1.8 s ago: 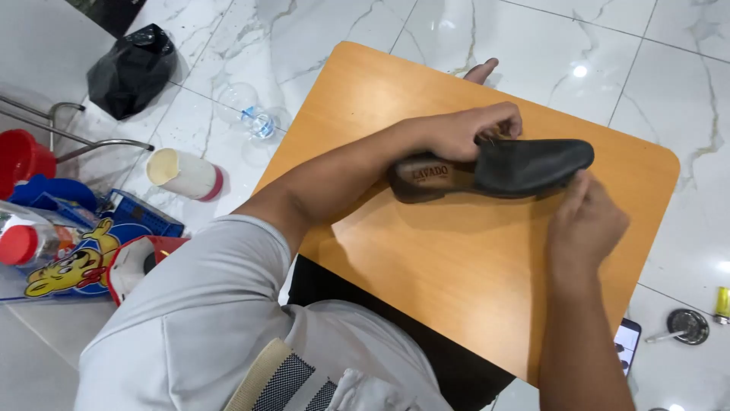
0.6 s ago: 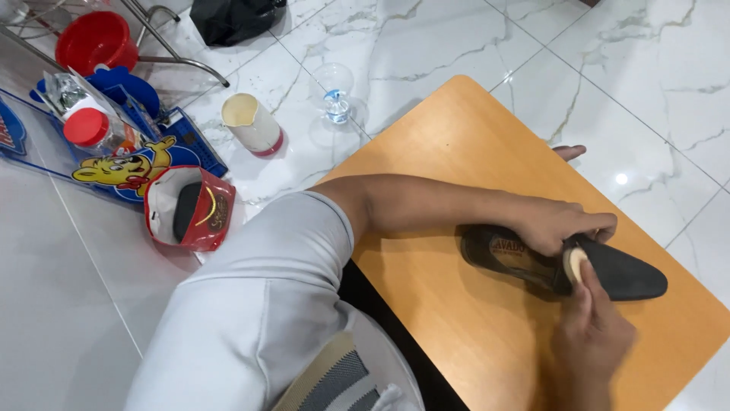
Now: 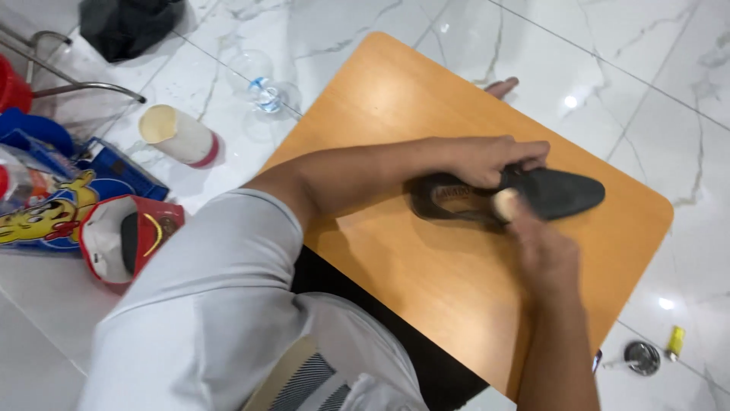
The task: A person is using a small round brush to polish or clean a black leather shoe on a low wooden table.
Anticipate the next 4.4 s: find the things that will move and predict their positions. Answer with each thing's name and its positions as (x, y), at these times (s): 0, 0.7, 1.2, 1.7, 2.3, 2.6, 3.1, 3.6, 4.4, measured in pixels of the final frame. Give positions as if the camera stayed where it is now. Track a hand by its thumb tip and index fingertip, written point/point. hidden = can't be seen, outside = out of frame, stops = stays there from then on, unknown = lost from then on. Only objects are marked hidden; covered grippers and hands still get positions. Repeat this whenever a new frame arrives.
black leather shoe: (508, 195) (513, 195) (511, 199) (507, 193) (517, 175) (517, 168) (518, 165) (520, 165) (527, 162)
small round wooden brush: (508, 207) (614, 195) (586, 208) (505, 211) (517, 191) (533, 186) (582, 172) (611, 171) (572, 174)
left hand: (509, 184)/(540, 173) (495, 178)/(526, 172) (494, 166)/(540, 181) (490, 171)/(545, 172) (511, 147)/(558, 155) (513, 143)/(557, 156) (517, 142)/(560, 149) (529, 139)/(531, 129) (525, 148)/(526, 138)
right hand: (521, 231)/(518, 214) (615, 209)/(621, 194) (590, 225)/(586, 209) (511, 233)/(512, 226) (510, 213)/(513, 186) (525, 208)/(531, 181) (571, 197)/(564, 182) (601, 194)/(624, 166) (562, 194)/(576, 170)

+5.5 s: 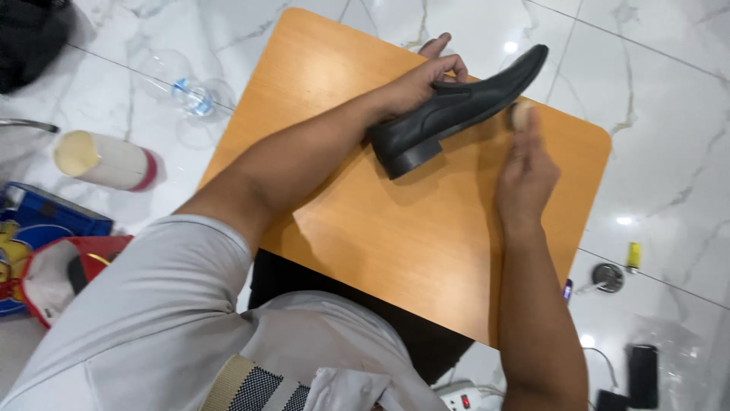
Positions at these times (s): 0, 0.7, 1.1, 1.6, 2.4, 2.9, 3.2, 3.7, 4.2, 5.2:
black leather shoe: (454, 112) (455, 136) (459, 152) (465, 127) (456, 96) (437, 121) (449, 130) (468, 146) (467, 139) (462, 123)
small round wooden brush: (520, 118) (486, 131) (510, 132) (474, 148) (536, 145) (534, 140) (557, 136) (543, 135) (516, 132) (416, 188)
left hand: (458, 95)/(459, 87) (461, 148)/(481, 99) (453, 144)/(478, 117) (457, 152)/(480, 110) (437, 94)/(480, 42) (435, 159)/(454, 79) (462, 166)/(461, 114) (475, 170)/(490, 101) (465, 139)/(458, 120) (461, 131)/(460, 105)
right hand: (516, 139)/(530, 114) (478, 154)/(489, 122) (501, 157)/(495, 140) (467, 164)/(488, 175) (538, 156)/(563, 139) (531, 148)/(541, 137) (561, 149)/(563, 128) (552, 142)/(550, 125) (523, 140)/(524, 131) (424, 207)/(433, 208)

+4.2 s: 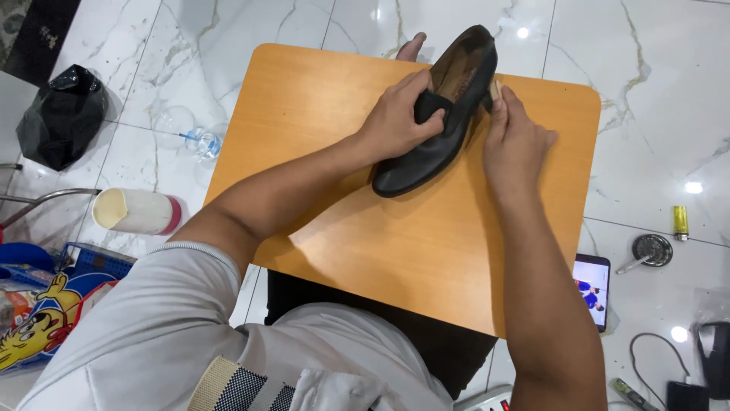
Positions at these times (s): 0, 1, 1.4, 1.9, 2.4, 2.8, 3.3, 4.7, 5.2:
black leather shoe: (440, 114) (439, 103) (438, 109) (441, 108) (439, 104) (440, 106) (439, 100) (431, 104) (433, 105)
small round wooden brush: (493, 96) (407, 174) (416, 174) (383, 167) (403, 150) (403, 156) (379, 172) (449, 128) (427, 142)
left hand: (439, 115)/(426, 100) (441, 110)/(432, 86) (438, 117)/(438, 91) stops
right hand: (499, 101)/(503, 92) (418, 190)/(429, 189) (423, 188)/(420, 163) (396, 185)/(399, 182) (408, 170)/(409, 169) (412, 177)/(413, 181) (395, 193)/(374, 172) (461, 147)/(450, 124) (436, 160)/(438, 164)

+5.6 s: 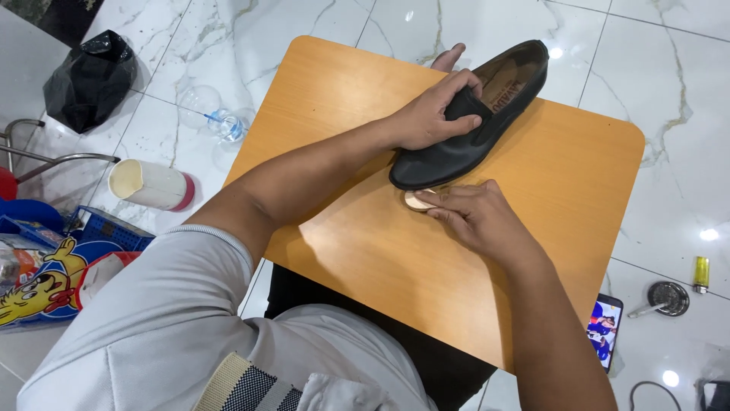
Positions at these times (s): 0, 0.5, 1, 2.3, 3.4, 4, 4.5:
black leather shoe: (471, 118) (472, 118) (476, 116) (478, 116) (474, 116) (440, 101) (425, 124)
small round wooden brush: (421, 199) (455, 158) (407, 179) (424, 177) (462, 148) (458, 165) (452, 140)
left hand: (476, 123)/(475, 98) (479, 125)/(477, 103) (479, 126)/(480, 101) (475, 127)/(480, 102) (471, 96)/(483, 102) (442, 80)/(452, 52) (410, 109)/(452, 80)
right hand: (433, 216)/(419, 197) (462, 180)/(450, 169) (417, 199)/(402, 186) (438, 195)/(431, 196) (473, 170)/(465, 168) (469, 185)/(461, 170) (453, 160)/(461, 125)

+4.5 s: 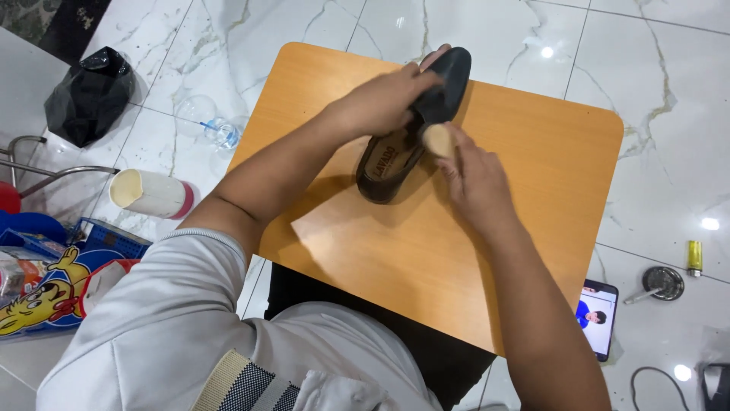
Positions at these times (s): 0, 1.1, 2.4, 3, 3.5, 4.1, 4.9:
black leather shoe: (413, 126) (425, 130) (426, 152) (422, 156) stops
small round wooden brush: (439, 140) (414, 159) (518, 121) (513, 132) (431, 174) (447, 164) (417, 183)
left hand: (398, 112)/(437, 83) (414, 111)/(422, 108) (409, 147)/(420, 136) (414, 144)/(418, 132) (421, 146)/(415, 131) (420, 155)/(416, 133) (424, 148)/(425, 124)
right hand: (441, 160)/(448, 125) (407, 173)/(435, 171) (540, 122)/(528, 156) (538, 136)/(527, 166) (454, 170)/(455, 201) (471, 167)/(469, 201) (436, 175)/(442, 204)

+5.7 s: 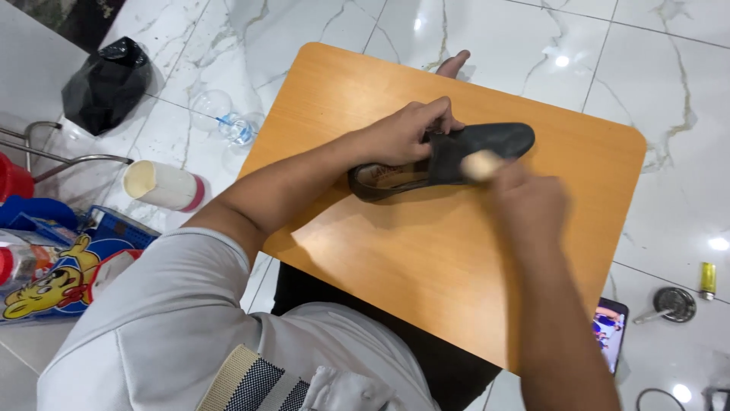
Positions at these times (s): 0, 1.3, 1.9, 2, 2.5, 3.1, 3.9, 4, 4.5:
black leather shoe: (441, 160) (452, 153) stops
small round wooden brush: (481, 167) (462, 176) (455, 171) (501, 150) (463, 160) (450, 173) (507, 144) (499, 149) (477, 159)
right hand: (515, 170)/(516, 198) (488, 175)/(483, 184) (476, 171)/(477, 200) (529, 158)/(529, 187) (482, 164)/(482, 191) (485, 170)/(491, 199) (528, 152)/(528, 179) (523, 158)/(519, 181) (503, 160)/(507, 194)

